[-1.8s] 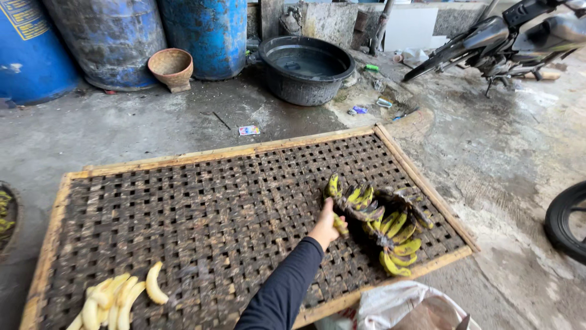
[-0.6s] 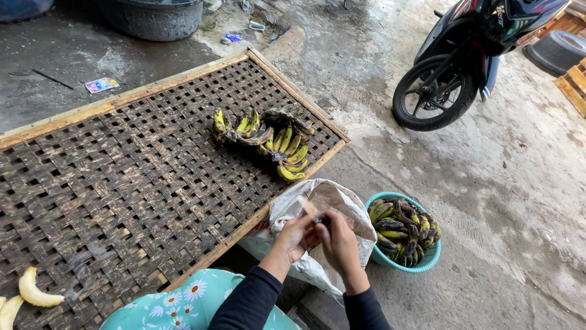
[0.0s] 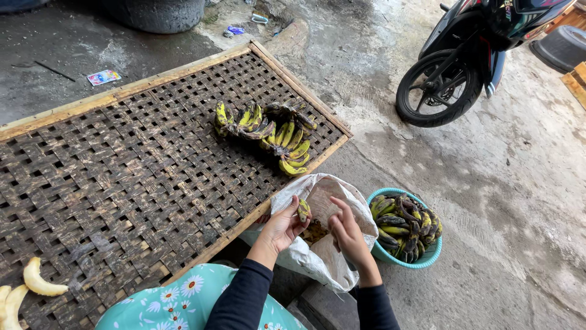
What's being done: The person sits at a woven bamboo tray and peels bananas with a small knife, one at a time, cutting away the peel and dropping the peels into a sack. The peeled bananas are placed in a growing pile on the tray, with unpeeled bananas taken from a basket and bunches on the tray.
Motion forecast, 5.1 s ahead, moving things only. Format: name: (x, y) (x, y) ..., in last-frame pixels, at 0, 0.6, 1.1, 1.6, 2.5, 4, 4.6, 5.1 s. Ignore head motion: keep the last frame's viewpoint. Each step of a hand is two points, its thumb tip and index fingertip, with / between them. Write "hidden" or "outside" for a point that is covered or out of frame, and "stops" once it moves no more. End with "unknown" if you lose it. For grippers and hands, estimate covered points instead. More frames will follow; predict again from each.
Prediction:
small knife: (346, 252) (323, 216) (333, 232) (340, 206) (336, 200) (338, 201) (307, 219) (183, 205)
small banana: (304, 212) (307, 214) (313, 218) (307, 197) (308, 204) (288, 191) (245, 189) (125, 197)
left hand: (294, 196)/(305, 207) (303, 203)/(310, 208) (310, 226)/(316, 208) (313, 209)/(311, 185) (298, 196)/(311, 197) (286, 187)/(291, 180) (225, 165)/(230, 158) (78, 184)/(87, 170)
right hand: (331, 219)/(330, 201) (327, 216)/(320, 196) (335, 214)/(326, 214) (323, 203)/(322, 192) (328, 194)/(325, 196) (331, 190)/(328, 189) (312, 207)/(310, 188) (190, 208)/(184, 181)

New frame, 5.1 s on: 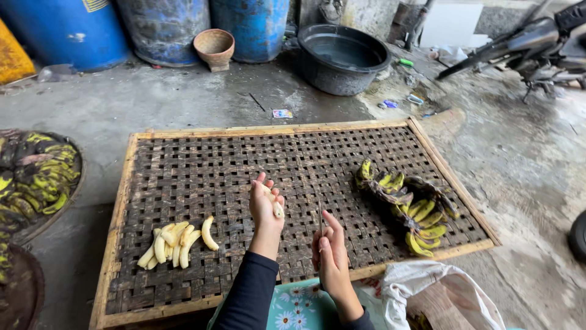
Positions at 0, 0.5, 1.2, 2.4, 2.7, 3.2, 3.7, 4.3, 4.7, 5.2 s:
small knife: (320, 229) (289, 227) (286, 229) (278, 225) (304, 225) (330, 216) (279, 221) (277, 223) (271, 215) (264, 199)
small banana: (274, 203) (266, 196) (270, 194) (265, 199) (270, 203) (264, 200) (256, 186) (263, 197) (269, 205) (274, 208)
left hand: (254, 180)/(262, 173) (244, 174)/(257, 171) (248, 169)/(264, 167) (242, 176)/(254, 171) (256, 173)/(266, 171) (248, 171)/(259, 167) (237, 172)/(255, 167) (240, 175)/(255, 173) (248, 179)/(262, 180) (259, 186)/(270, 187)
right hand: (326, 235)/(328, 211) (298, 228)/(294, 204) (289, 232)/(286, 208) (294, 226)/(283, 206) (328, 204)/(289, 203) (352, 201)/(320, 184) (287, 228)/(277, 204) (282, 230)/(276, 204) (280, 226)/(276, 200) (281, 220)/(277, 197)

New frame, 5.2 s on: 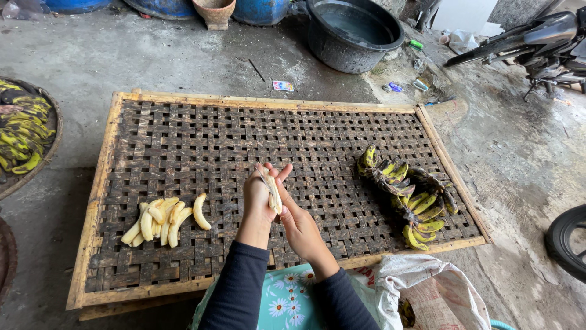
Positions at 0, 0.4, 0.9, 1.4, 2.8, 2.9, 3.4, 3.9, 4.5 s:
small knife: (264, 181) (263, 172) (285, 177) (277, 170) (375, 159) (369, 158) (323, 191) (386, 253) outside
small banana: (273, 191) (277, 192) (269, 188) hidden (143, 219) stops
small banana: hidden hidden hidden hidden hidden hidden hidden (307, 202) (346, 184)
bunch of yellow-black bananas: (385, 171) (385, 171) (385, 171) (385, 171) (382, 171) (383, 172) (335, 200) (330, 217) (323, 215)
left hand: (258, 165)/(270, 168) (268, 172)/(276, 167) (282, 173)/(285, 165) (157, 171)/(153, 163) (303, 179)/(294, 168) (305, 178)/(295, 168) (312, 195)/(300, 200) (322, 219)/(293, 203) (359, 193)/(347, 177)
right hand: (281, 206)/(278, 180) (283, 199)/(280, 176) (284, 193)/(296, 161) (275, 184)/(294, 160) (374, 174)/(381, 166) (375, 169)/(377, 166) (327, 215)/(336, 207) (360, 257)/(370, 248) outside/(452, 321)

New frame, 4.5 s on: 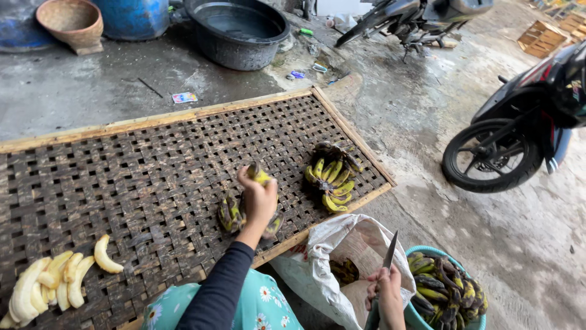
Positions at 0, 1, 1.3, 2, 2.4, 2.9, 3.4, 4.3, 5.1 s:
small knife: (384, 275) (360, 237) (364, 254) (363, 302) (335, 231) (390, 258) (360, 244) (374, 285) (363, 237)
small banana: (259, 176) (353, 244) (350, 236) (325, 221) (329, 217) (339, 250) (343, 238) (350, 240) (343, 243)
left hand: (274, 180)/(258, 170) (350, 244)/(353, 232) (350, 239)/(353, 227) (323, 215)/(328, 217) (326, 216)/(333, 213) (339, 238)/(352, 243) (343, 233)/(347, 231) (351, 242)/(344, 226) (344, 229)/(344, 227)
right hand: (381, 270)/(382, 261) (359, 249)/(366, 240) (373, 241)/(357, 249) (359, 259)/(366, 241) (341, 250)/(344, 228) (396, 245)/(385, 237) (350, 239)/(350, 235) (354, 243)/(364, 229) (350, 232)/(351, 231)

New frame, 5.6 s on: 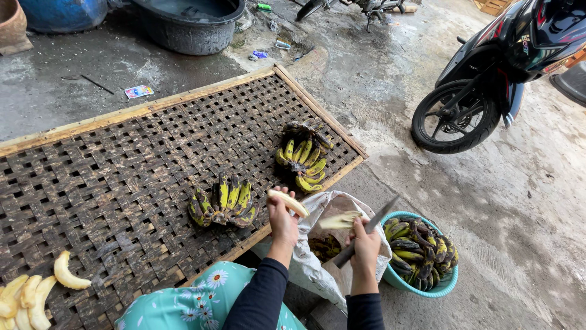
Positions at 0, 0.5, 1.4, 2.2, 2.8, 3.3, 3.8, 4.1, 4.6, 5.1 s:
small knife: (366, 230) (344, 210) (358, 228) (356, 225) (354, 230) (359, 229) (348, 228) (324, 222) (369, 229) (353, 259)
small banana: (288, 202) (325, 208) (302, 201) (323, 209) (327, 213) (323, 212) (295, 210) (297, 210) hidden hidden
left hand: (279, 195)/(282, 188) (329, 210)/(326, 207) (303, 197)/(301, 192) (328, 214)/(323, 200) (335, 219)/(328, 207) (327, 212)/(321, 201) (283, 191)/(298, 184) (287, 191)/(299, 188) (308, 217)/(308, 215) (299, 203)/(297, 198)
right hand: (355, 218)/(355, 219) (332, 208)/(332, 204) (350, 225)/(354, 220) (347, 213)/(347, 214) (344, 225)/(342, 217) (345, 225)/(346, 224) (331, 227)/(333, 220) (309, 222)/(309, 220) (355, 224)/(355, 207) (359, 233)/(371, 224)

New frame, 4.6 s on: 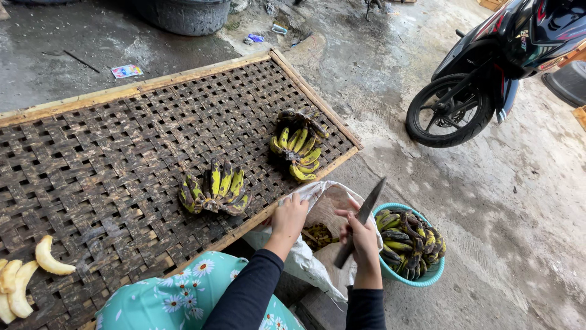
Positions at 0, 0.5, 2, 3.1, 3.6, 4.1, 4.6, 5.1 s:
small knife: (361, 220) (344, 249) (297, 232) (280, 221) (282, 219) (283, 200) (284, 181) (256, 213)
small banana: hidden hidden (270, 204) (272, 194) (277, 201) (281, 202) (264, 186) (9, 246)
left hand: (301, 207)/(301, 205) (292, 192)/(291, 187) (252, 181)/(261, 178) (255, 173)/(267, 169) (261, 177)/(273, 175) (268, 182)/(280, 179) (274, 170)/(275, 168) (30, 241)/outside
right hand: (347, 214)/(348, 198) (351, 223)/(363, 214) (303, 238)/(296, 219) (287, 237)/(286, 213) (286, 230)/(286, 208) (286, 219)/(284, 200) (284, 192)/(297, 165) (242, 203)/(242, 211)

